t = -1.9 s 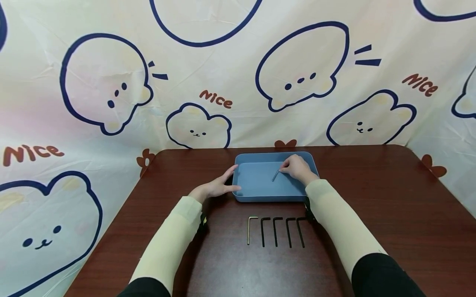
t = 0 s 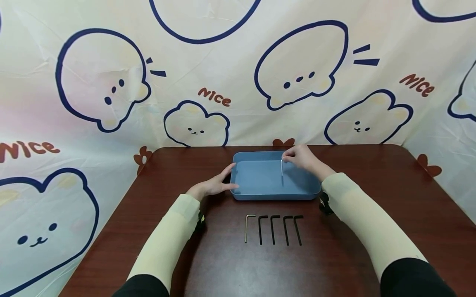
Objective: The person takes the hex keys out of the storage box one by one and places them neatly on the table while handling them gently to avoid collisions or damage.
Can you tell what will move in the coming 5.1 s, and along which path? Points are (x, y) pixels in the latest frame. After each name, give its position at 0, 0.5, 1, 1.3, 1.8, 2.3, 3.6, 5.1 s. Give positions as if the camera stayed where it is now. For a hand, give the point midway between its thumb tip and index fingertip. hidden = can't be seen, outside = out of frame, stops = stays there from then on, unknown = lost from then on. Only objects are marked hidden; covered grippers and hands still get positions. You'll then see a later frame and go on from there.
small silver hex key: (282, 167) (287, 161) (296, 168) (301, 170) (311, 184) (313, 212) (306, 226) (308, 225)
right hand: (278, 159) (284, 153) (292, 160) (298, 163) (308, 175) (308, 202) (303, 217) (310, 206)

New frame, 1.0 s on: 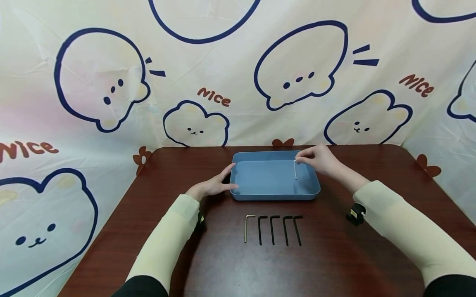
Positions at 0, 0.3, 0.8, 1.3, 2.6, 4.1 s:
small silver hex key: (295, 168) (300, 171) (311, 185) (313, 212) (306, 226) (307, 226)
right hand: (291, 160) (297, 163) (307, 176) (308, 202) (302, 217) (309, 206)

